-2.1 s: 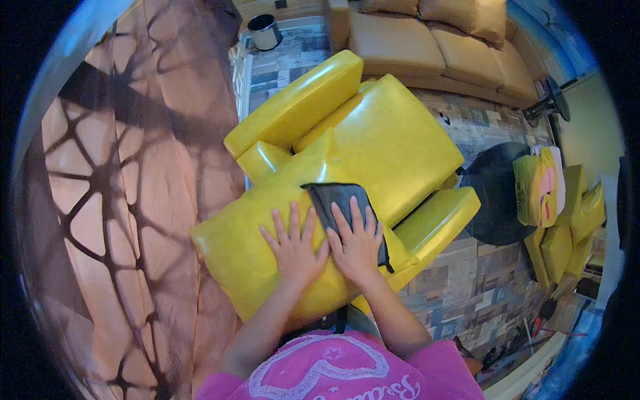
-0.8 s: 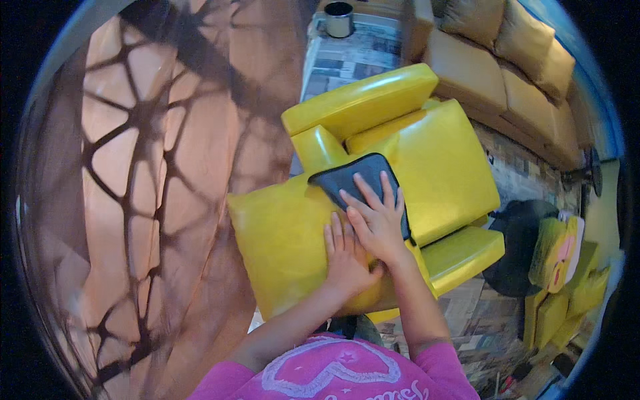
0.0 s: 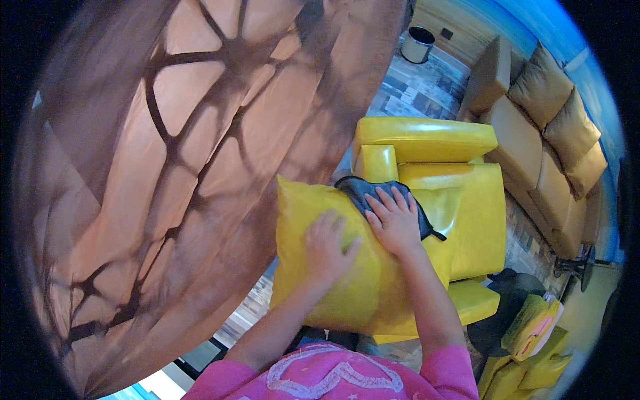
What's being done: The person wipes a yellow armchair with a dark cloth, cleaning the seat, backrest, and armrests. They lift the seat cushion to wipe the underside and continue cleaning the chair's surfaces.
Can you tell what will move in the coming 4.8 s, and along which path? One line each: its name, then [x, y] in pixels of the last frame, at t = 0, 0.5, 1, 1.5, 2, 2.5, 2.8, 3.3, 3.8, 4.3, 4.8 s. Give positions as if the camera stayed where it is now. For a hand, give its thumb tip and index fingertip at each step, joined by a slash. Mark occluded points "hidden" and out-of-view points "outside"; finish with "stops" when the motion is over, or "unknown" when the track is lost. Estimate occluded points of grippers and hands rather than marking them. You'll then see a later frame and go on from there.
yellow leather cushion: [360, 258] [365, 261] [365, 266] [392, 223] [390, 227] [389, 229] [382, 232] [375, 227] [369, 228] [362, 232] [357, 242]
dark gray cloth: [388, 203] [342, 197] [401, 222] [471, 242] [398, 298] [347, 244] [331, 248] [331, 246] [326, 235] [325, 214] [333, 181]
left hand: [358, 243]/[332, 213] [310, 216]/[294, 220] [305, 231]/[300, 231] [311, 234]/[310, 216] [309, 265]/[299, 238] [309, 288]/[304, 256] [282, 279]/[301, 263] [326, 309]/[315, 260] [339, 301]/[300, 260] [340, 298]/[307, 257] [344, 275]/[306, 233]
right hand: [369, 214]/[370, 196] [318, 211]/[329, 191] [350, 232]/[376, 222] [414, 253]/[451, 260] [368, 302]/[379, 304] [325, 281]/[328, 253] [322, 276]/[318, 250] [320, 271]/[312, 249] [313, 263]/[304, 244] [311, 241]/[310, 227] [318, 200]/[322, 174]

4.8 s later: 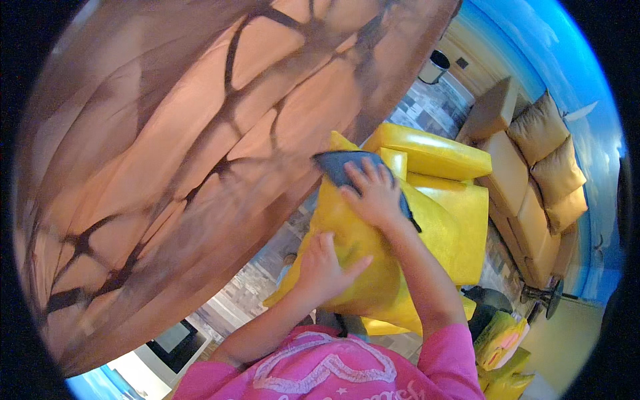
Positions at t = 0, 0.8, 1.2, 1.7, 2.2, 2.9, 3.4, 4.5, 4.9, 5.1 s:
dark gray cloth: [362, 178] [387, 233] [374, 265] [387, 283] [396, 289] [413, 277] [411, 234] [447, 217] [446, 222] [428, 253]
left hand: [363, 265]/[332, 221] [351, 255]/[326, 220] [347, 251]/[333, 218] [363, 256]/[365, 225] [386, 252]/[381, 215] [381, 271]/[384, 236] [385, 277]/[381, 239] [413, 283]/[420, 245] [409, 277]/[420, 239] [411, 267]/[423, 233]
right hand: [346, 193]/[351, 169] [372, 244]/[382, 219] [351, 277]/[368, 255] [364, 288]/[386, 273] [375, 295]/[398, 286] [396, 281]/[413, 267] [396, 244]/[402, 227] [440, 218]/[447, 212] [439, 235]/[445, 231] [417, 262]/[430, 258]

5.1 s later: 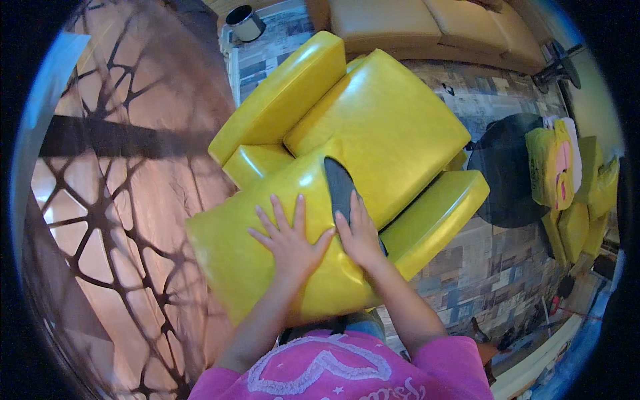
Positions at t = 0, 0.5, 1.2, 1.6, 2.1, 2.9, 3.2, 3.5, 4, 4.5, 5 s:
yellow leather cushion: [285, 240] [285, 240] [285, 240] [285, 240] [285, 240] [284, 245] [288, 249] [298, 253] [492, 265] [531, 221] [516, 185]
dark gray cloth: [344, 195] [354, 219] [355, 266] [339, 238] [289, 254] [379, 227] [387, 246] [396, 250] [436, 258] [463, 263] [481, 266]
right hand: [336, 219]/[358, 194] [340, 243]/[364, 218] [329, 295]/[358, 262] [319, 261]/[331, 227] [282, 285]/[275, 251] [345, 252]/[379, 234] [357, 249]/[380, 241] [384, 248]/[387, 242] [510, 289]/[501, 284] [520, 280]/[504, 280] [498, 252]/[490, 264]

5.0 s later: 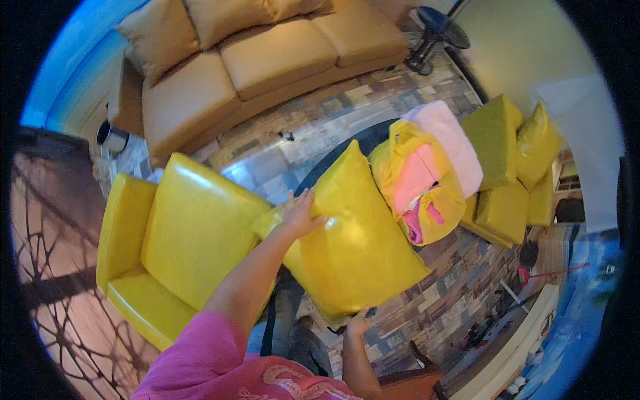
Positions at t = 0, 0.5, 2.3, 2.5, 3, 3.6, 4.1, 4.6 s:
yellow leather cushion: [348, 238] [331, 250] stops
dark gray cloth: [352, 321] [360, 299] [211, 341] [215, 343] [218, 349] [217, 345] [223, 338] [223, 328]
left hand: [327, 221]/[315, 194] [310, 276]/[306, 263] [214, 351]/[203, 345] [209, 352]/[202, 340] [209, 349]/[201, 336] [205, 349]/[196, 333] [209, 350]/[192, 331] [216, 355]/[190, 340]
right hand: [368, 304]/[371, 312] [359, 289]/[363, 288] [219, 356]/[203, 349] [218, 354]/[203, 345] [218, 357]/[204, 346] [218, 355]/[207, 342] [219, 345]/[214, 331] [216, 329]/[213, 325]

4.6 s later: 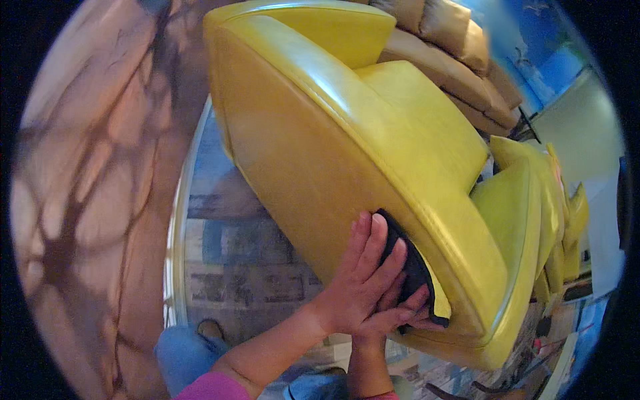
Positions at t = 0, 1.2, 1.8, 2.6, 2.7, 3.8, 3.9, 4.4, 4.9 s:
dark gray cloth: [408, 268] [409, 273] [416, 232] [360, 210] [342, 220] [396, 292] [402, 295] [349, 280] [335, 278]
left hand: [403, 321]/[395, 243] [389, 287]/[404, 255] [399, 236]/[412, 200] [353, 208]/[346, 170] [335, 221]/[326, 194] [368, 302]/[388, 284] [376, 304]/[398, 292] [324, 283]/[342, 271] [313, 285]/[326, 268]
right hand: [353, 283]/[380, 261] [363, 298]/[402, 275] [347, 260]/[406, 234] [319, 228]/[357, 200] [311, 240]/[336, 217] [354, 303]/[396, 293] [359, 303]/[404, 298] [325, 289]/[348, 278] [321, 286]/[330, 273]

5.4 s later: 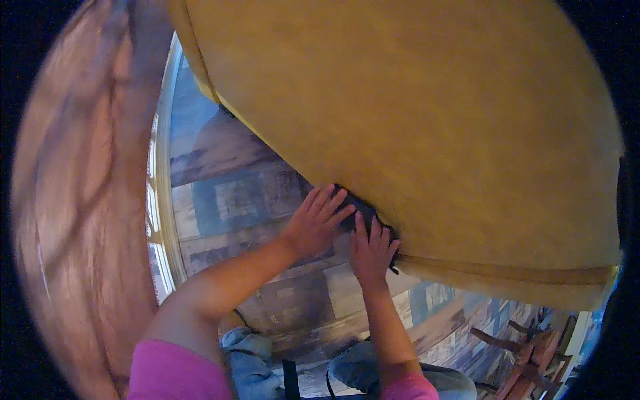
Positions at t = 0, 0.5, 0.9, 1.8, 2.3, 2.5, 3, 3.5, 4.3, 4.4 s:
dark gray cloth: [362, 220] [359, 195] [343, 191] [368, 90] outside [389, 88] outside outside [253, 51] [253, 53]
left hand: [337, 233]/[352, 206] [333, 212]/[343, 177] [327, 206]/[330, 172] [358, 97]/[334, 31] [408, 2]/outside [373, 82]/[336, 13] outside outside [247, 49]/[213, 20] [247, 48]/[212, 19]
right hand: [352, 236]/[359, 215] [343, 215]/[353, 190] [333, 214]/[340, 188] [352, 136]/[356, 93] [399, 44]/outside [381, 124]/[375, 77] [326, 41]/outside [272, 9]/outside [251, 78]/[242, 45] [250, 87]/[247, 49]

